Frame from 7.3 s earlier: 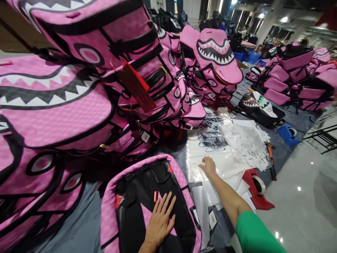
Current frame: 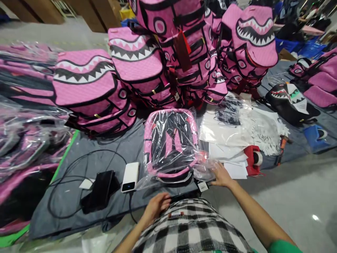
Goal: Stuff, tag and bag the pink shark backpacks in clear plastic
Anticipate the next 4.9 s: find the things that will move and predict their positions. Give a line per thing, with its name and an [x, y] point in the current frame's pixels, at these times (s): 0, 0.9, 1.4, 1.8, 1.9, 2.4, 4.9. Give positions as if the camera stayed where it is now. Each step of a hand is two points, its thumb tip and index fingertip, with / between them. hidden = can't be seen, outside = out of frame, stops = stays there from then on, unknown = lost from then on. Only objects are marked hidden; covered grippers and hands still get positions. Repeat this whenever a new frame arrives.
pink shark backpack with black back panel: [171, 144] [171, 144] [171, 144] [171, 144] [171, 144] [171, 144] [177, 149]
clear plastic bag: [172, 149] [176, 149] [176, 149] [176, 149] [176, 149] [176, 149] [179, 157]
bunch of black and red hang tags: [202, 186] [204, 174] [201, 185] [200, 186] [202, 185] [206, 188] hidden
left hand: [166, 190]/[167, 193] [199, 173]/[201, 172] [203, 187]/[202, 183] [200, 188]/[201, 184] [202, 187]/[202, 183] [205, 186]/[204, 186] [187, 176]/[198, 169]
right hand: [210, 179]/[206, 165] [205, 171]/[202, 166] [211, 177]/[207, 172] [208, 178]/[205, 180] [207, 183]/[206, 187] [210, 182]/[205, 187] [213, 177]/[215, 180]

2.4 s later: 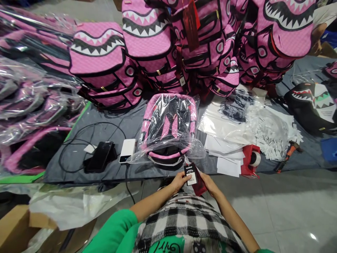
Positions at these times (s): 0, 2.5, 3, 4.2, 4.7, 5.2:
pink shark backpack with black back panel: [168, 128] [171, 134] [170, 128] [164, 131] stops
clear plastic bag: [168, 132] [172, 143] [170, 137] [164, 143] [165, 140] [166, 139]
left hand: [192, 176]/[193, 176] [179, 163]/[190, 159] [173, 172]/[180, 171] [123, 175]/[126, 175] [134, 172]/[130, 178] [145, 166]/[142, 171]
right hand: [198, 173]/[194, 178] [203, 170]/[206, 173] [210, 174]/[213, 176] [208, 175]/[208, 180] [205, 168]/[208, 176] [204, 166]/[208, 173]

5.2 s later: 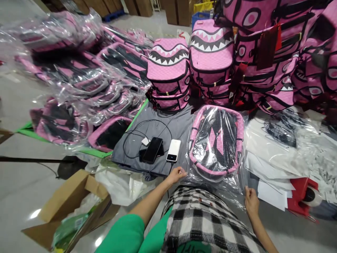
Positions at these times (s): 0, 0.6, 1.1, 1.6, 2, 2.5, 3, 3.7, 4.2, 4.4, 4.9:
pink shark backpack with black back panel: [216, 142] [216, 142] [214, 141] [213, 142] [214, 143] [214, 142] [213, 141] [212, 141] [209, 140] stops
strip of clear tape: hidden hidden hidden hidden hidden hidden hidden hidden hidden [312, 219] [305, 216]
left hand: [187, 169]/[183, 173] [171, 174]/[169, 173] [173, 177]/[171, 173] [172, 185]/[180, 183] [175, 165]/[175, 171] [207, 176]/[206, 166] [206, 168]/[204, 171] [207, 168]/[204, 169] [210, 169]/[204, 170] stops
right hand: [246, 186]/[247, 194] [247, 188]/[247, 196] [248, 192]/[247, 201] [248, 206]/[245, 200] [258, 189]/[248, 191] [255, 183]/[249, 182] [254, 183]/[249, 182] [254, 183]/[249, 183] [285, 197]/[281, 199] [320, 219]/[316, 224] [317, 219]/[311, 221]

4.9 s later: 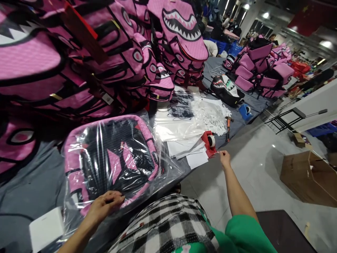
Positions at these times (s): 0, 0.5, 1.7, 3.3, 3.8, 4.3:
pink shark backpack with black back panel: [112, 163] [121, 159] [124, 158] hidden hidden hidden
clear plastic bag: [116, 169] [122, 165] [118, 164] hidden hidden hidden
strip of clear tape: [216, 153] [175, 175] [123, 200] hidden hidden hidden
left hand: [124, 198]/[121, 202] [127, 195]/[122, 202] [100, 211]/[99, 215] unknown
right hand: [220, 149]/[219, 152] [175, 167]/[179, 171] [137, 195]/[145, 185] [211, 151]/[213, 153] [216, 152]/[216, 153] [199, 155]/[200, 163]

